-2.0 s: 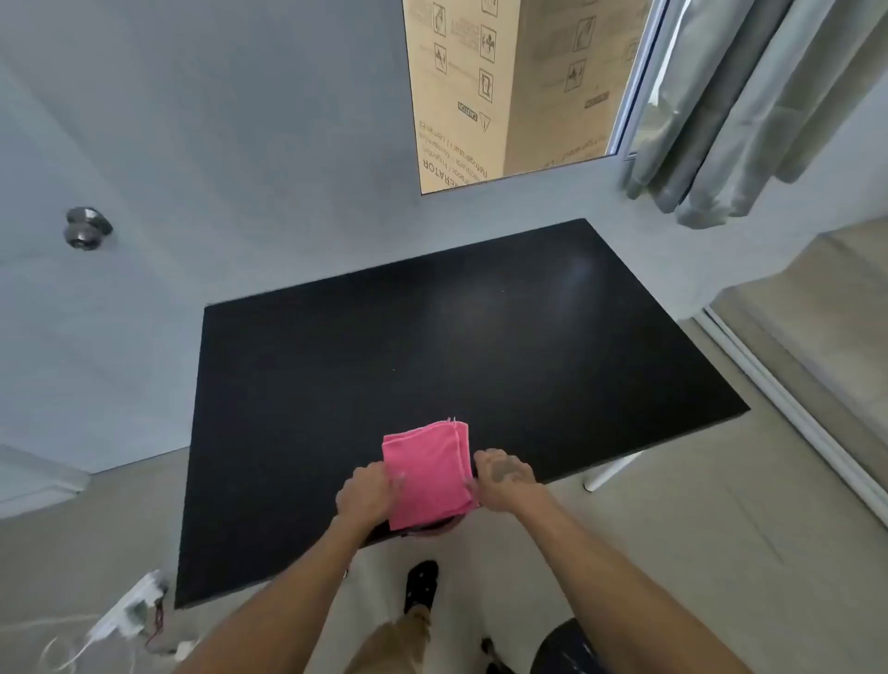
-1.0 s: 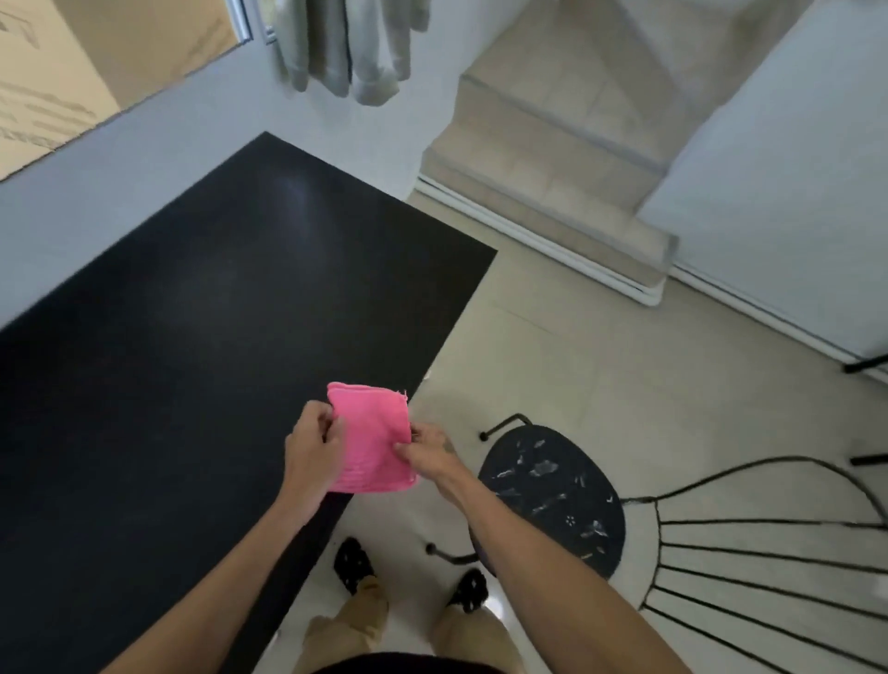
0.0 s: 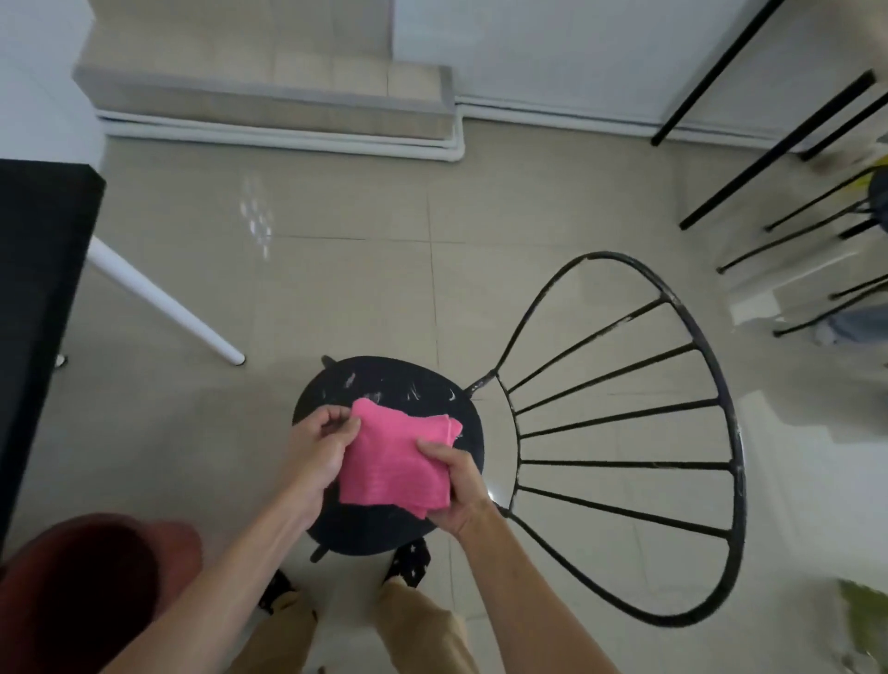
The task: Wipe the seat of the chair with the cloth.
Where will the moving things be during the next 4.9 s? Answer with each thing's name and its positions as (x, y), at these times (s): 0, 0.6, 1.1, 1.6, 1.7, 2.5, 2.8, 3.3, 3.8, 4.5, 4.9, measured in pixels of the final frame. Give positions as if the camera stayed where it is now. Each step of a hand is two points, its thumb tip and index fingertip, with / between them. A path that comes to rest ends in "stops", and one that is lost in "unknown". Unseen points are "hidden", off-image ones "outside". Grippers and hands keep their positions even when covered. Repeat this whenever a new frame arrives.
pink cloth: (397, 459) (448, 393) (384, 372) (323, 390) (324, 391) (413, 389) (332, 408) (440, 420) (348, 419) (349, 433) (334, 493)
left hand: (358, 418)/(359, 421) (286, 414)/(294, 416) (292, 402)/(301, 402) (296, 410)/(311, 401) (295, 408)/(308, 402) (295, 419)/(304, 420) (271, 420)/(299, 424) (288, 435)/(297, 444) (261, 438)/(300, 443) (257, 437)/(302, 444) (243, 435)/(301, 446)
right hand: (404, 449)/(399, 446) (442, 397)/(447, 395) (357, 369)/(369, 367) (293, 398)/(300, 373) (287, 405)/(296, 370) (381, 381)/(401, 350) (293, 415)/(302, 379) (415, 415)/(422, 384) (316, 418)/(325, 384) (322, 437)/(317, 408) (303, 502)/(299, 468)

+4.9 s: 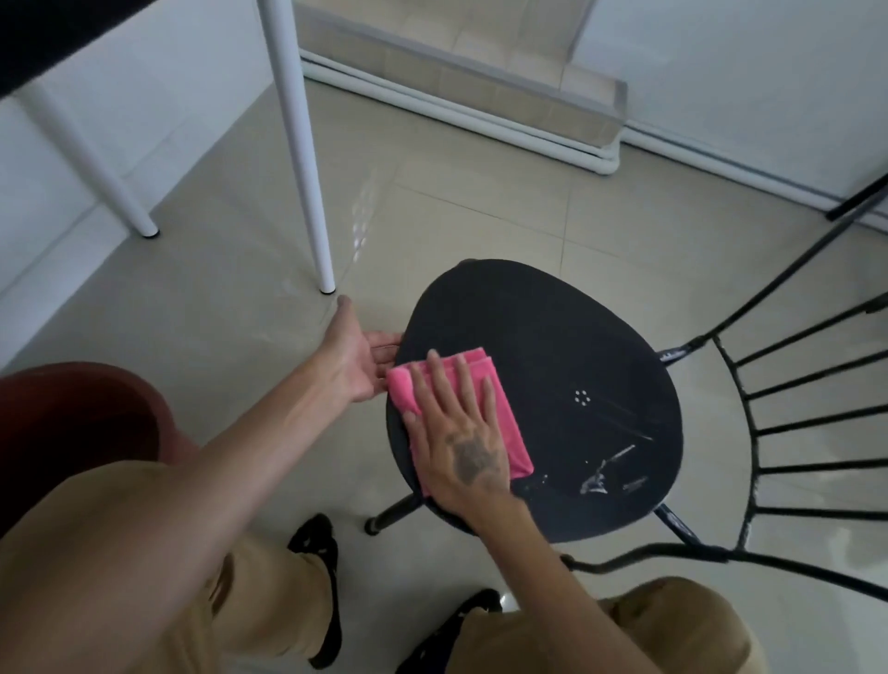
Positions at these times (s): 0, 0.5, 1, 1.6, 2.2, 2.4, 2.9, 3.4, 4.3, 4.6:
pink cloth: (459, 416) (564, 438) (603, 467) (557, 459) (548, 415) (547, 476) (597, 458) (562, 507) (458, 455) (468, 472)
left hand: (354, 291)/(418, 343) (432, 334)/(423, 318) (497, 382)/(476, 330) (495, 377)/(467, 325) (491, 371)/(469, 320) (495, 375)/(471, 323) (499, 379)/(473, 327) (503, 383)/(479, 331) (455, 316)/(452, 308) (465, 326)/(453, 312)
right hand: (412, 409)/(416, 362) (524, 410)/(542, 369) (560, 459)/(567, 410) (505, 468)/(508, 416) (498, 405)/(516, 363) (497, 484)/(503, 428) (558, 428)/(590, 393) (512, 540)/(518, 468) (389, 468)/(432, 398) (412, 517)/(427, 442)

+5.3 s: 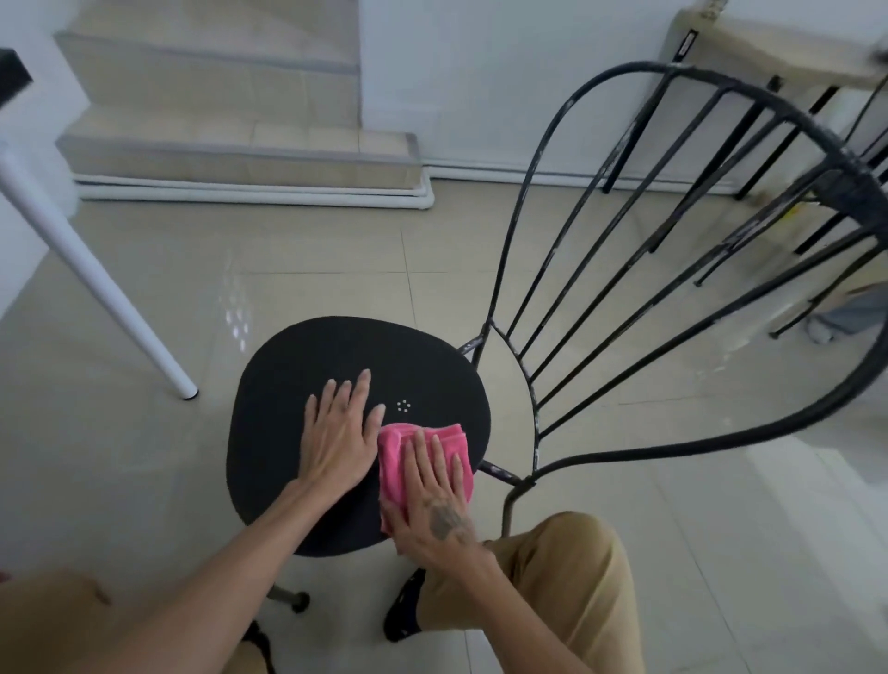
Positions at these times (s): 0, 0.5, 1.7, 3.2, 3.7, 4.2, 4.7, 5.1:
pink cloth: (425, 467) (460, 387) (465, 360) (445, 340) (451, 339) (466, 358) (465, 356) (470, 418)
left hand: (376, 404)/(359, 369) (402, 367)/(392, 339) (410, 373)/(394, 342) (411, 371)/(397, 343) (403, 369)/(390, 340) (410, 371)/(396, 341) (410, 373)/(396, 341) (413, 378)/(401, 342)
right hand: (386, 489)/(410, 434) (436, 384)/(460, 356) (450, 364)/(474, 359) (422, 330)/(434, 335) (438, 339)/(464, 324) (469, 333)/(456, 343) (454, 346)/(460, 361) (451, 433)/(489, 411)

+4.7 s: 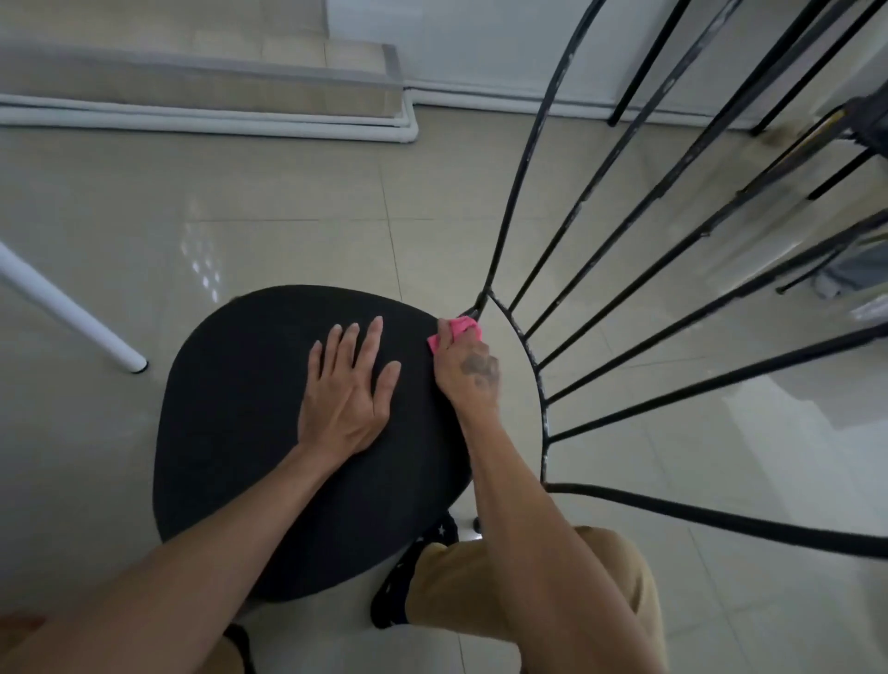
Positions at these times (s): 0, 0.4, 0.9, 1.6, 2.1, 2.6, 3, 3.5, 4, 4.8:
pink cloth: (457, 335) (464, 416) (492, 463) (498, 460) (499, 521) (496, 480) (484, 501) (487, 457) (453, 325) (583, 571)
left hand: (389, 363)/(371, 319) (392, 372)/(376, 323) (440, 423)/(428, 372) (441, 422)/(429, 375) (441, 425)/(429, 375) (442, 425)/(430, 377) (441, 426)/(429, 375) (416, 410)/(409, 361) (415, 409)/(408, 360) (461, 414)/(450, 363)
right hand: (444, 323)/(450, 339) (441, 437)/(487, 407) (470, 476)/(488, 451) (473, 452)/(483, 459) (530, 531)/(502, 494) (494, 447)/(470, 451) (476, 482)/(462, 480) (448, 443)/(484, 429) (441, 339)/(442, 339) (614, 547)/(580, 530)

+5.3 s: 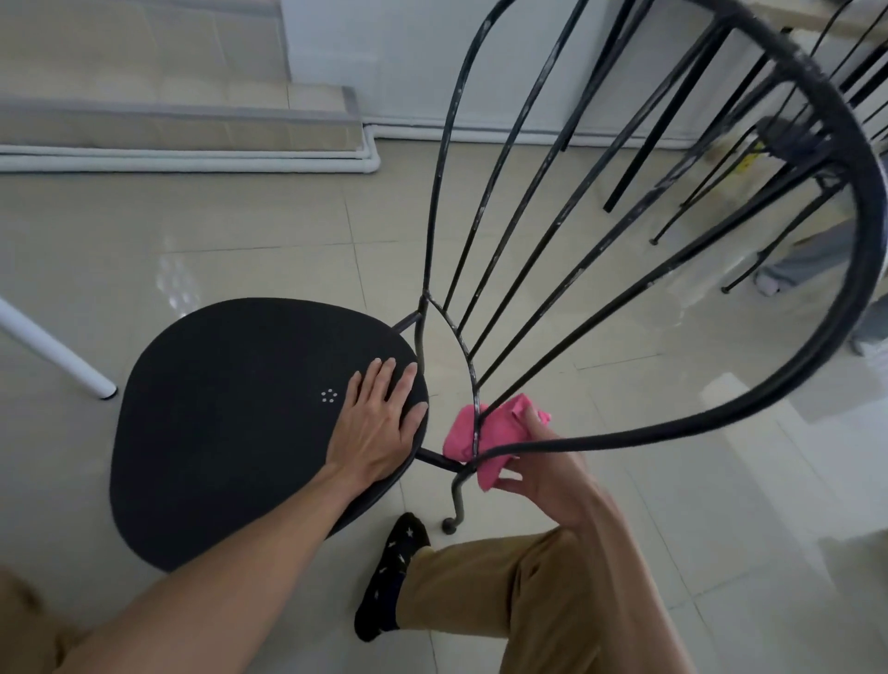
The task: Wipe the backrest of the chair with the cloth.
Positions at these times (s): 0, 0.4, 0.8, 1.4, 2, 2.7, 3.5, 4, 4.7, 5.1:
pink cloth: (491, 438) (491, 436) (489, 443) (469, 442) (470, 455) (477, 438) (482, 414) (480, 422) (478, 420) (470, 408)
right hand: (515, 407)/(488, 428) (502, 444)/(480, 441) (492, 424)/(482, 445) (442, 421)/(458, 441) (458, 440)/(461, 440) (497, 413)/(472, 419) (480, 410)/(458, 408) (479, 420)/(471, 409) (474, 404)/(470, 407) (459, 395)/(453, 397)

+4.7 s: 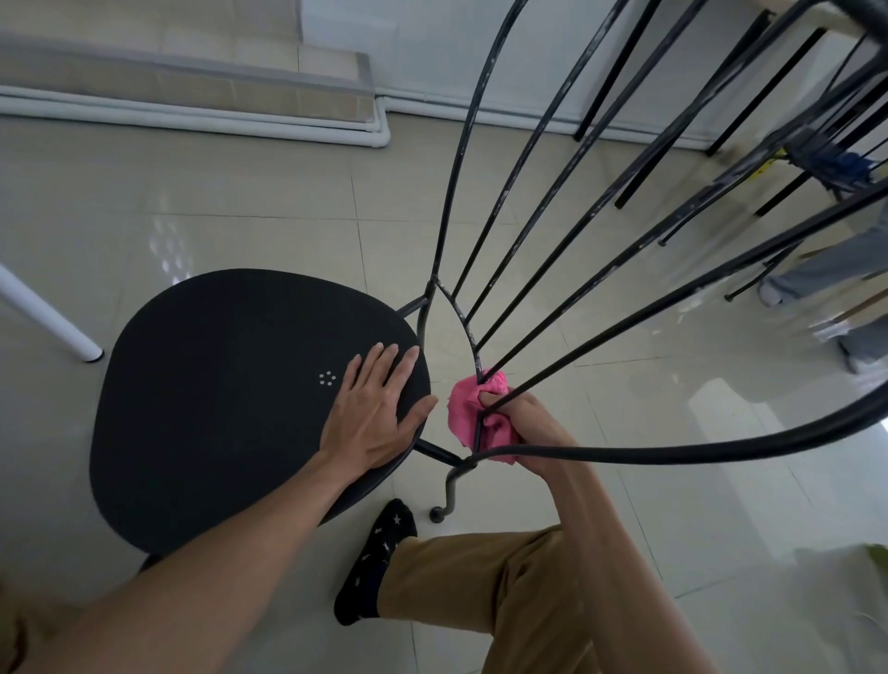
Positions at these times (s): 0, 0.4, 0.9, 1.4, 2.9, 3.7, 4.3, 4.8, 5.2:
pink cloth: (480, 414) (473, 401) (486, 413) (472, 367) (462, 339) (472, 346) (479, 364) (471, 343) (461, 324)
left hand: (430, 392)/(409, 347) (429, 392)/(409, 346) (427, 393)/(409, 346) (429, 392)/(410, 347) (420, 346)/(410, 307) stops
right hand: (478, 397)/(473, 400) (463, 387)/(456, 388) (488, 398)/(472, 399) (459, 354)/(449, 360) (439, 333)/(445, 343) (451, 336)/(451, 339) (475, 343)/(463, 359) (455, 331)/(451, 321) (443, 315)/(444, 322)

